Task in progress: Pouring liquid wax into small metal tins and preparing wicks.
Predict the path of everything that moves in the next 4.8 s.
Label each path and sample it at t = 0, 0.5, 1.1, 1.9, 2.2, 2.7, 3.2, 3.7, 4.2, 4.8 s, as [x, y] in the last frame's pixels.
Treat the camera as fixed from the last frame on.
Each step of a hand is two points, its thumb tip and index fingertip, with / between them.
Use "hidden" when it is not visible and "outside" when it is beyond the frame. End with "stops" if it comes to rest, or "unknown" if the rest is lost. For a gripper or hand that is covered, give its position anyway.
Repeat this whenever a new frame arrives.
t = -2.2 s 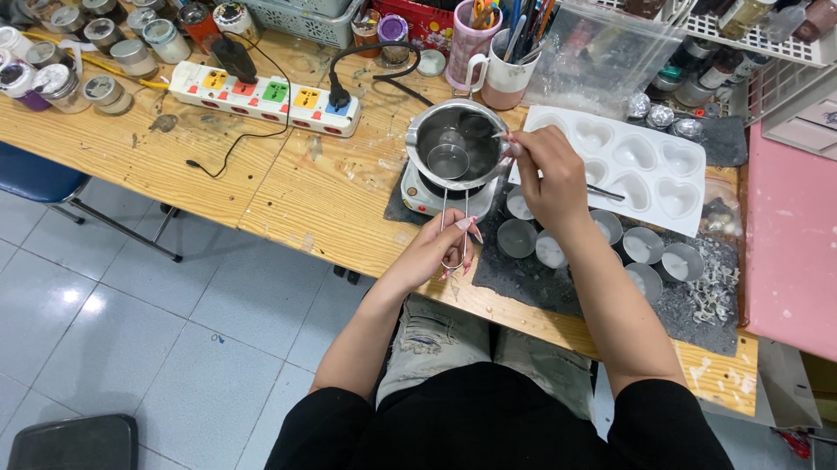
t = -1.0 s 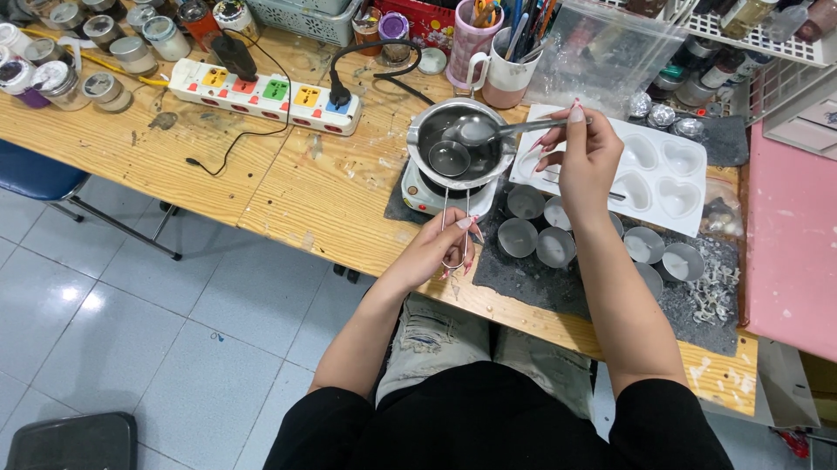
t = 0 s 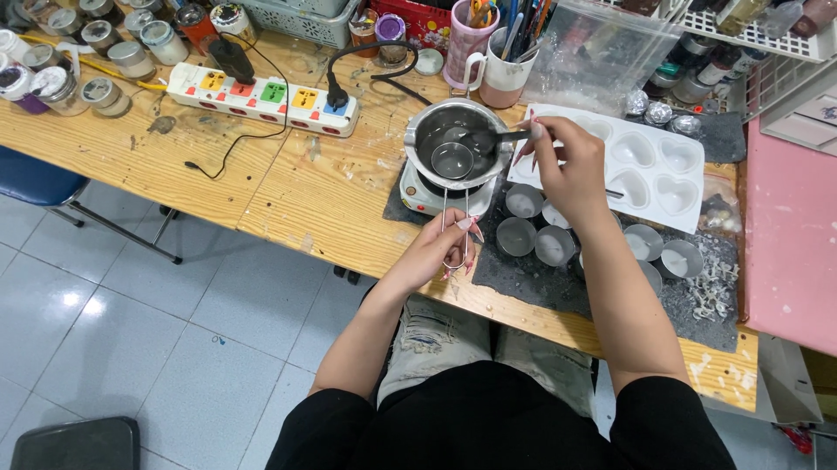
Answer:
metal tweezers: [612, 193] [567, 179] [572, 159] [569, 115] [562, 117] [493, 117] [466, 125] [487, 162] [493, 182] [493, 181]
right hand: [533, 129]/[524, 125] [586, 179]/[592, 158] [587, 180]/[589, 165] [583, 129]/[584, 112] [560, 118]/[556, 105] [482, 124]/[481, 119] [460, 134]/[460, 98] [500, 178]/[489, 171] [499, 183]/[496, 204] [498, 181]/[495, 201]

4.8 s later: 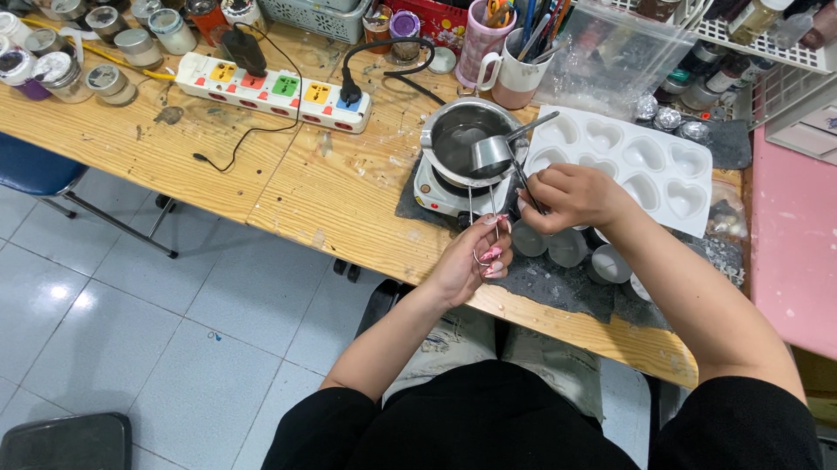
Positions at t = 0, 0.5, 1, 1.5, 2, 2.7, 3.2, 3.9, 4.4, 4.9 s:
metal tweezers: [524, 183] [525, 186] [530, 185] [560, 136] [666, 141] outside outside outside outside [678, 144]
small round metal tin: [490, 154] [489, 158] [490, 159] [507, 134] [548, 153] [723, 268] [698, 305] stops
small round metal tin: [699, 264] [699, 264] [699, 264] [699, 264] [699, 264] [699, 264] [699, 264] [732, 250] [531, 148] [493, 169]
right hand: [523, 183]/[522, 203] [524, 187]/[521, 207] [526, 188]/[523, 207] [546, 156]/[562, 150] [604, 130]/[621, 115] [790, 286]/[822, 278] [760, 302]/[790, 296] [787, 281]/[823, 273] [583, 141]/[590, 135] [547, 131]/[570, 112]

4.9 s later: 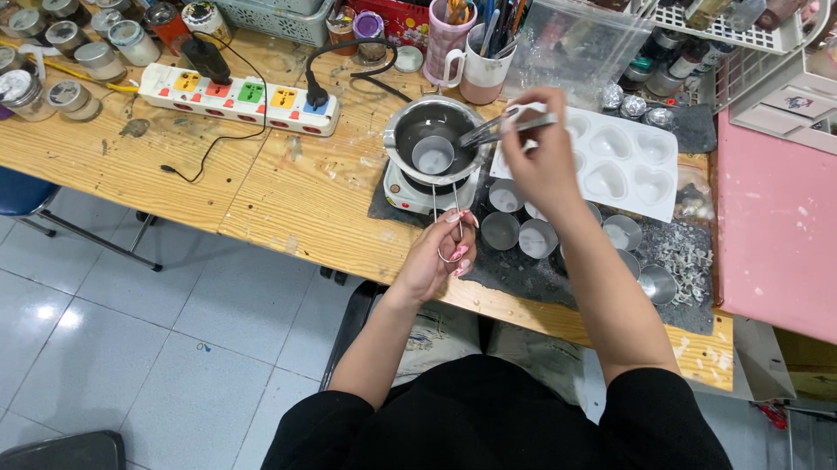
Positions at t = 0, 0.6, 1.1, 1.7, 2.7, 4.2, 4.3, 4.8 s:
steel melting pot with wire handle: [435, 138] [444, 140] [449, 150] [450, 156] stops
metal spoon: [471, 136] [471, 136] [471, 136] [500, 138] [490, 167] stops
metal tweezers: [514, 128] [588, 177] [615, 182] stops
left hand: [452, 215]/[471, 224] [451, 218]/[480, 227] [452, 229]/[478, 240] [464, 247]/[480, 249] stops
right hand: [503, 122]/[523, 101] [592, 185]/[595, 173] [553, 156]/[555, 131] [531, 129]/[523, 127] [535, 127]/[515, 146] [524, 161]/[513, 160] [522, 161]/[513, 159] [535, 147]/[520, 152]

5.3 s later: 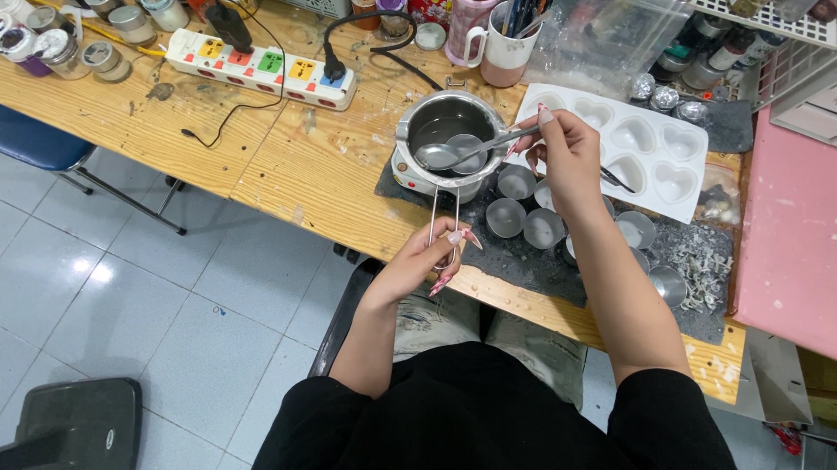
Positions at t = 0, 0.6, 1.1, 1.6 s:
metal spoon: [476, 149] [476, 148] [535, 152] [752, 254]
right hand: [546, 111]/[523, 129] [546, 110]/[524, 129] [616, 118]/[590, 134] outside/[800, 286]

